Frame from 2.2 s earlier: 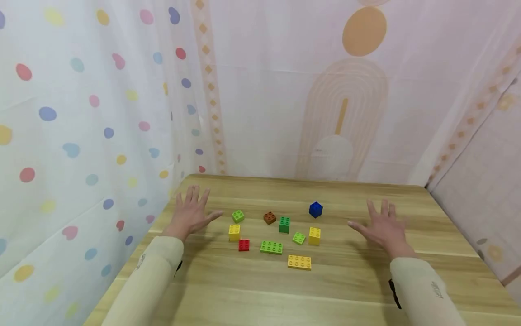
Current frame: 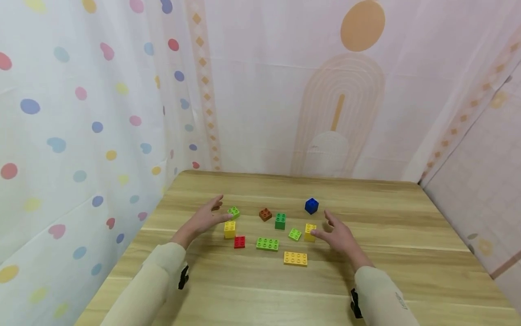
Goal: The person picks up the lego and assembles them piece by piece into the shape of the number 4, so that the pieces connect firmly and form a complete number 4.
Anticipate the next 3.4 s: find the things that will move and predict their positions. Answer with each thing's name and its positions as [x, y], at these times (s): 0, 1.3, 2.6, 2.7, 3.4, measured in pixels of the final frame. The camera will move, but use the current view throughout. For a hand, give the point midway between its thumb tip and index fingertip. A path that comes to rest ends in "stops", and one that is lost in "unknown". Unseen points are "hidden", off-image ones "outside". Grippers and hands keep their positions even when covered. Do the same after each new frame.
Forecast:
yellow square brick: [230, 229] [230, 229] [235, 217] [238, 214] [261, 200]
left hand: [216, 203] [219, 227] [224, 215] [226, 213] [249, 199]
right hand: [305, 219] [297, 229] stops

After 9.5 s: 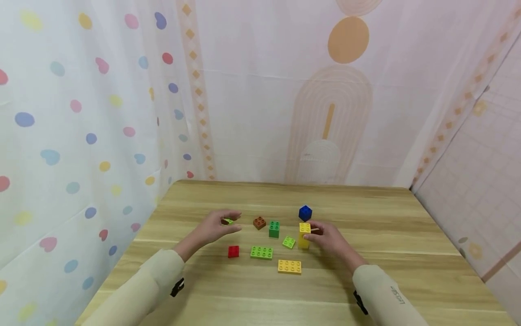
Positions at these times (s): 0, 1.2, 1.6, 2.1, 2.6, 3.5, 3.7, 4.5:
long lime green plate: [261, 252] [261, 252] [261, 252] [261, 252] [260, 247] [258, 229] [260, 224] [272, 219]
left hand: [231, 220] [246, 245] [249, 249] [249, 251] [248, 246] [245, 230] [248, 226] [259, 220]

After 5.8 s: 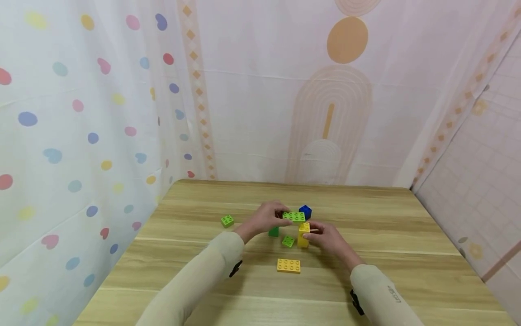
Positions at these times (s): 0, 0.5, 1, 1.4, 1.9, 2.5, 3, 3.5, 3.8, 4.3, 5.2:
left hand: [280, 218] [284, 222] [286, 224] [287, 225] [285, 226] [286, 226] [286, 226] [286, 225] [282, 224] [268, 213] [268, 235]

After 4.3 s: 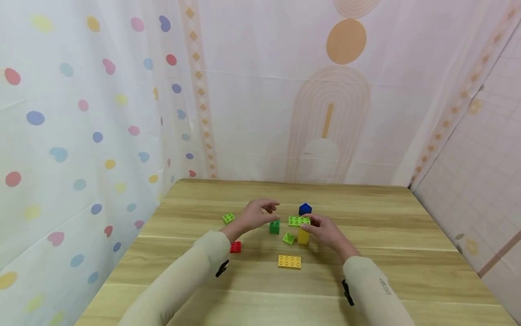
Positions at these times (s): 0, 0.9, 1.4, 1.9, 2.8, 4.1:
long yellow plate: [290, 262] [290, 262] [290, 262] [290, 262] [290, 261] [280, 246]
left hand: [269, 210] [269, 231] [273, 247] [276, 256] [277, 261] [269, 244]

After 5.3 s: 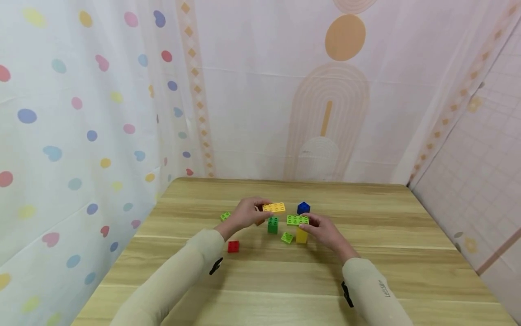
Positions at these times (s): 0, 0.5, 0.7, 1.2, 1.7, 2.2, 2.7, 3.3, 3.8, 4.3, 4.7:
long yellow plate: [274, 207] [284, 211] [287, 213] [287, 216] stops
left hand: [262, 210] [272, 213] [275, 214] [275, 216] [275, 216] [275, 217] [275, 219] [275, 219] [272, 212] [239, 215] [221, 231]

